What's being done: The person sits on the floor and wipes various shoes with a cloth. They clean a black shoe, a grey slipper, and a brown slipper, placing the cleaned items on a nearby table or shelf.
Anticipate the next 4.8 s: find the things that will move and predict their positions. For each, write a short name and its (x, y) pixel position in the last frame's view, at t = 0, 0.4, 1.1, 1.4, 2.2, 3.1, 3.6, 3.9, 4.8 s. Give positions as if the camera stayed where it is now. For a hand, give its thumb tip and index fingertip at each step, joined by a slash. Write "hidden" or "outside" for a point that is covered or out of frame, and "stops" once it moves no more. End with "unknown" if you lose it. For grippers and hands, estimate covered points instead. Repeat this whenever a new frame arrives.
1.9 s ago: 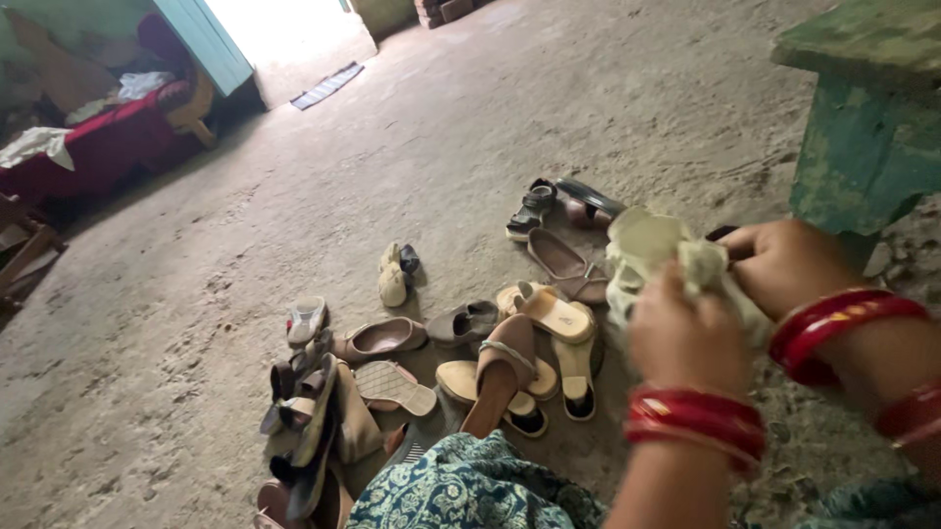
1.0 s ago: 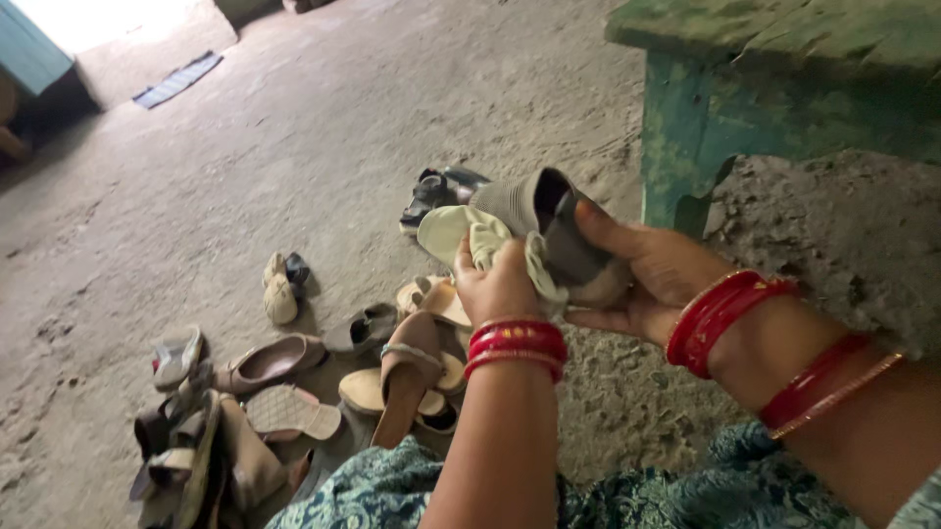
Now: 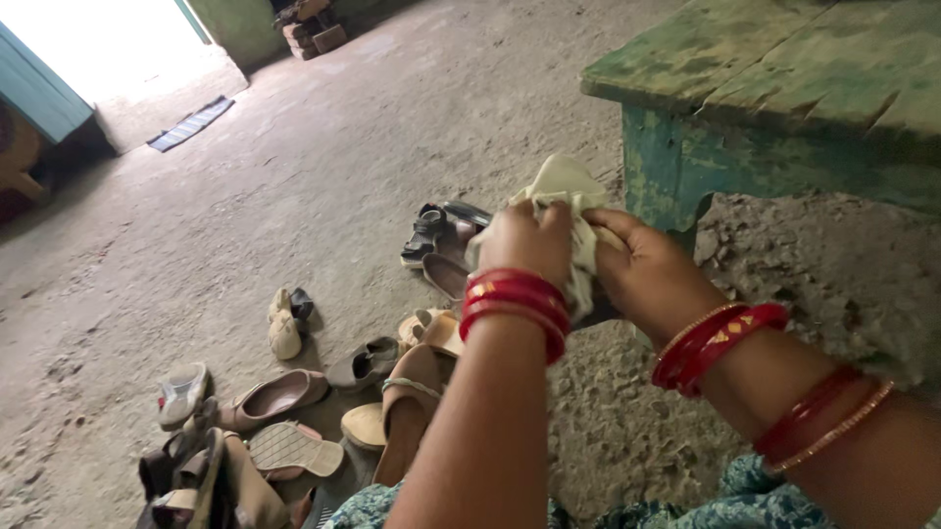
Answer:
cream wiping cloth: (566, 206) (571, 207) (547, 216) (538, 205) (494, 193) (525, 211) (491, 230) (509, 233) (479, 200)
grey slip-on shoe: (600, 294) (600, 295) (600, 296) (595, 287) (581, 271) (618, 250) (588, 238) (585, 237) (564, 268)
left hand: (554, 209)/(543, 216) (602, 228)/(587, 220) (555, 241)/(540, 213) (529, 256)/(515, 240) (506, 235)/(505, 197) (552, 210)/(559, 200) (502, 210)/(488, 207) (533, 213)/(512, 215) (499, 220)/(475, 180)
right hand: (584, 234)/(571, 221) (613, 230)/(597, 227) (599, 234)/(583, 241) (599, 230)/(592, 246) (612, 230)/(594, 239) (647, 215)/(617, 212) (632, 221)/(608, 226) (632, 214)/(608, 232) (574, 309)/(591, 286)

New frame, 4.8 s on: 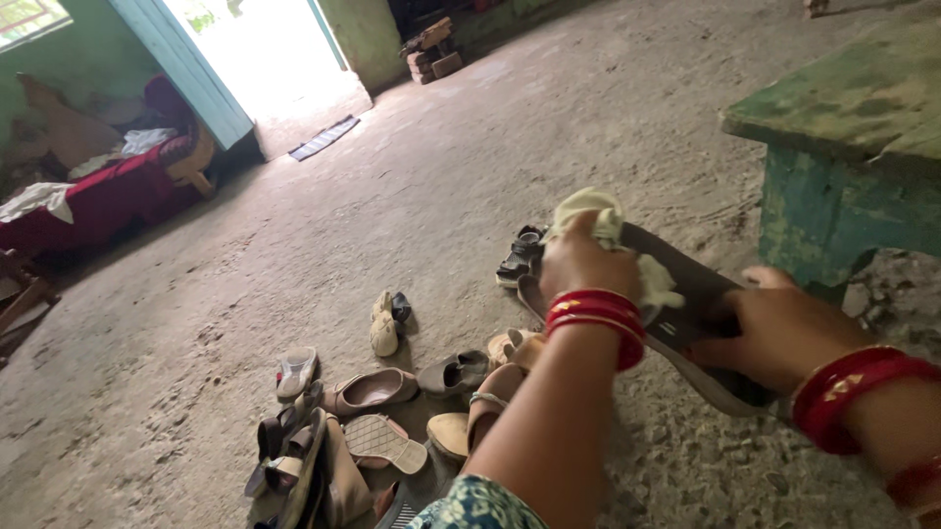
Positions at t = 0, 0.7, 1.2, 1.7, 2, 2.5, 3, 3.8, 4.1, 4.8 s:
cream wiping cloth: (603, 232) (583, 239) (604, 240) (663, 245) (685, 228) (646, 224) (651, 191) (652, 225) (655, 220) (656, 278)
grey slip-on shoe: (684, 309) (678, 298) (677, 292) (735, 296) (757, 281) (700, 254) (707, 232) (719, 243) (736, 257) (733, 308)
left hand: (622, 254)/(600, 212) (607, 262)/(574, 221) (623, 247)/(609, 248) (669, 245)/(656, 258) (699, 239)/(701, 250) (654, 213)/(649, 228) (660, 190)/(648, 199) (647, 185)/(634, 193) (653, 214)/(640, 213) (652, 230)/(648, 233)
right hand: (693, 353)/(713, 331) (687, 319)/(711, 324) (700, 306)/(716, 285) (742, 298)/(750, 290) (744, 273)/(744, 271) (712, 255)/(715, 243) (707, 237)/(721, 236) (731, 242)/(745, 241) (747, 253)/(765, 263) (728, 288)/(739, 297)

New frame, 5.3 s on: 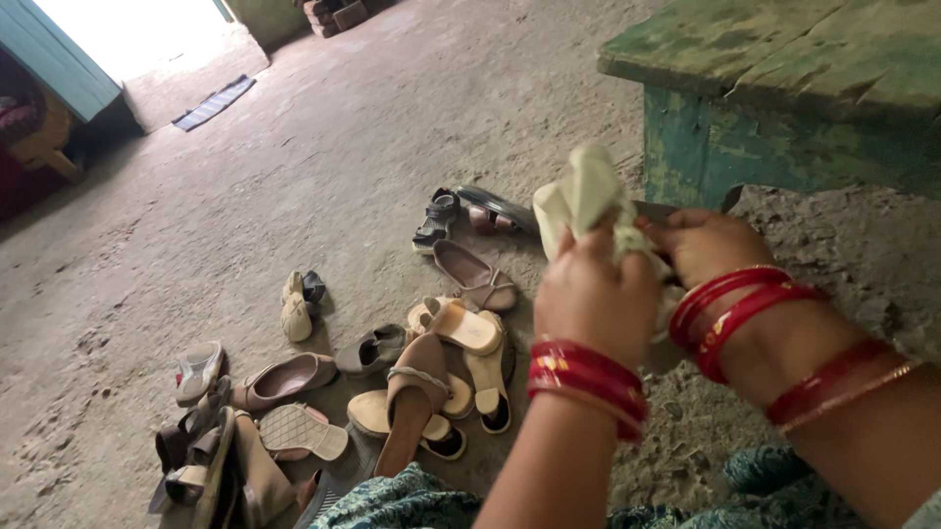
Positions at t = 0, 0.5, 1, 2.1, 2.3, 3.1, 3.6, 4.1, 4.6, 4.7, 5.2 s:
cream wiping cloth: (588, 209) (556, 272) (535, 293) (541, 265) (565, 321) (562, 329) (574, 368) (571, 387) (536, 385) (477, 335) (547, 253)
grey slip-on shoe: (657, 242) (613, 282) (620, 300) (607, 318) (604, 321) (607, 333) (565, 296) (546, 257) (561, 256) (562, 280) (477, 256)
left hand: (623, 245)/(611, 220) (550, 257)/(541, 257) (605, 323)/(568, 298) (579, 331)/(552, 291) (598, 374)/(540, 305) (603, 380)/(548, 296) (591, 342)/(562, 330) (545, 325)/(544, 321) (505, 315)/(477, 318) (446, 280)/(387, 284) (553, 286)/(544, 267)
right hand: (647, 224)/(652, 227) (592, 249)/(581, 269) (583, 264)/(580, 259) (582, 270)/(572, 283) (573, 277)/(566, 293) (559, 279)/(555, 300) (539, 302)/(559, 293) (546, 286)/(546, 310) (560, 251)/(551, 239) (562, 241)/(539, 258) (540, 269)/(528, 302)

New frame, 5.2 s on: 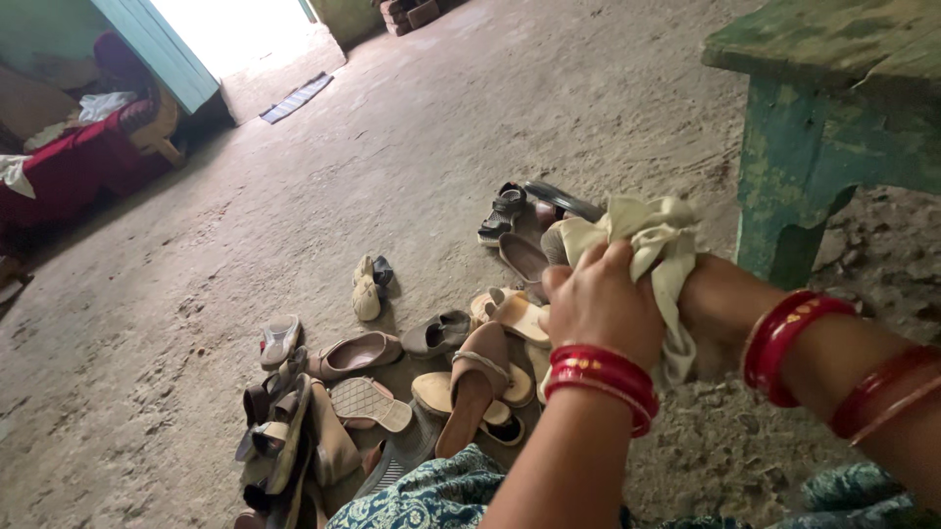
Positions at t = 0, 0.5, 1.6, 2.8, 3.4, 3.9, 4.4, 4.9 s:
cream wiping cloth: (640, 242) (556, 205) (628, 189) (571, 157) (628, 255) (643, 292) (571, 267) (580, 405)
grey slip-on shoe: (566, 242) (629, 306) (689, 320) (671, 287) (676, 241) (667, 223) (642, 211) (671, 179)
left hand: (644, 275)/(635, 256) (540, 194)/(532, 196) (666, 229)/(638, 196) (591, 151)/(557, 148) (609, 263)/(613, 209) (628, 265)/(630, 293) (654, 295)/(602, 273) (604, 171)/(585, 160)
right hand: (631, 258)/(614, 291) (621, 295)/(626, 254) (657, 280)/(648, 255) (663, 259)/(648, 247) (685, 232)/(661, 244) (678, 206)/(657, 231) (665, 175)/(627, 203) (688, 127)/(635, 157)

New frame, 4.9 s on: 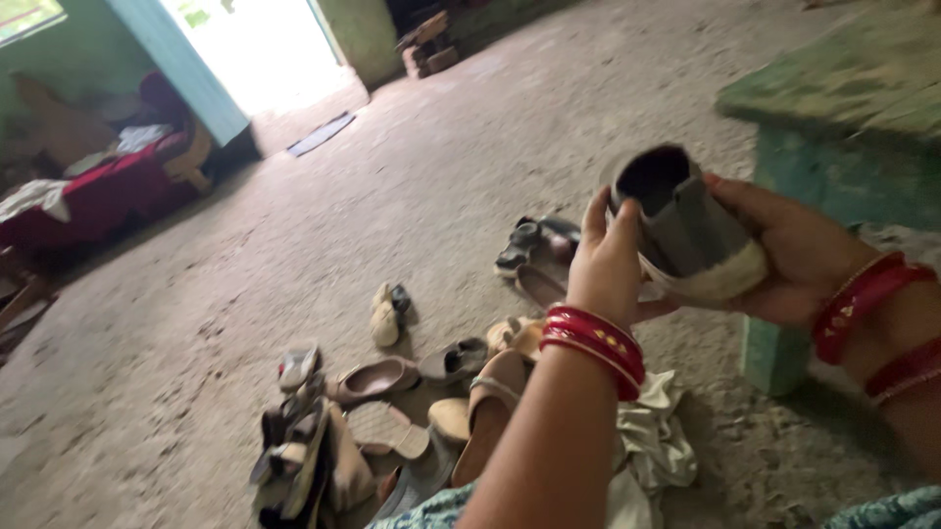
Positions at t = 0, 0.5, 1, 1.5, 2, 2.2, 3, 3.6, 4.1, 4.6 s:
grey slip-on shoe: (684, 223) (855, 53) outside outside outside outside hidden hidden hidden hidden
grey slip-on shoe: (456, 361) (456, 361) (456, 361) (456, 361) (456, 361) (456, 361) (456, 361) (456, 361) (453, 364) (475, 304)
left hand: (626, 215)/(606, 205) (882, 12)/(786, 9) outside outside (647, 358)/(616, 297) (586, 367)/(558, 314) (457, 366)/(442, 353) (455, 361)/(438, 353) (447, 360)/(439, 355) (467, 355)/(450, 324)
right hand: (702, 180)/(654, 203) outside outside outside (631, 301)/(622, 265) (585, 327)/(576, 293) (466, 380)/(453, 356) (469, 378)/(457, 358) (473, 376)/(473, 369) (482, 322)/(491, 317)

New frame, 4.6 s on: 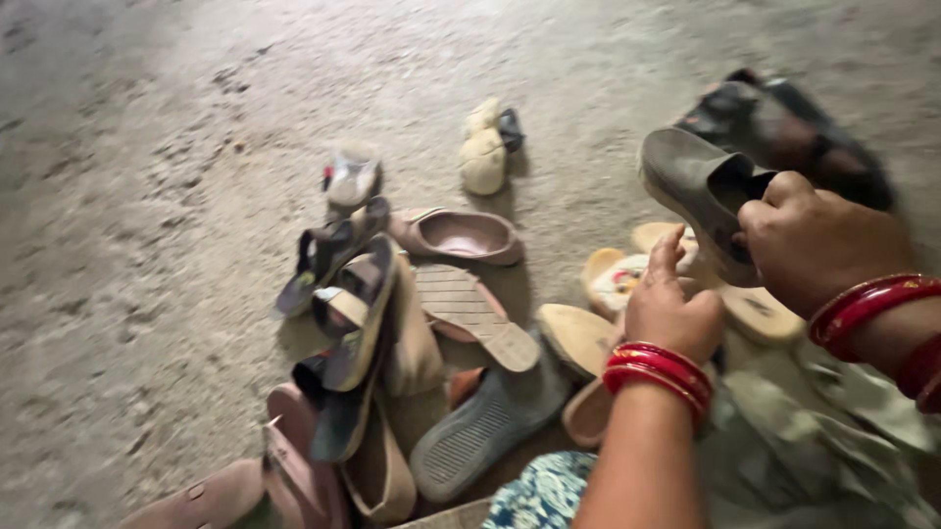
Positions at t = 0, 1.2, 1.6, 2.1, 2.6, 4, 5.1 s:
cream wiping cloth: (809, 433) (809, 433) (752, 416) outside outside outside outside
grey slip-on shoe: (713, 198) (913, 478) (896, 473) outside outside outside outside
left hand: (704, 288)/(677, 222) (848, 494)/(875, 429) (819, 465)/(805, 464) outside outside outside outside
right hand: (749, 243)/(765, 239) outside outside outside outside outside outside

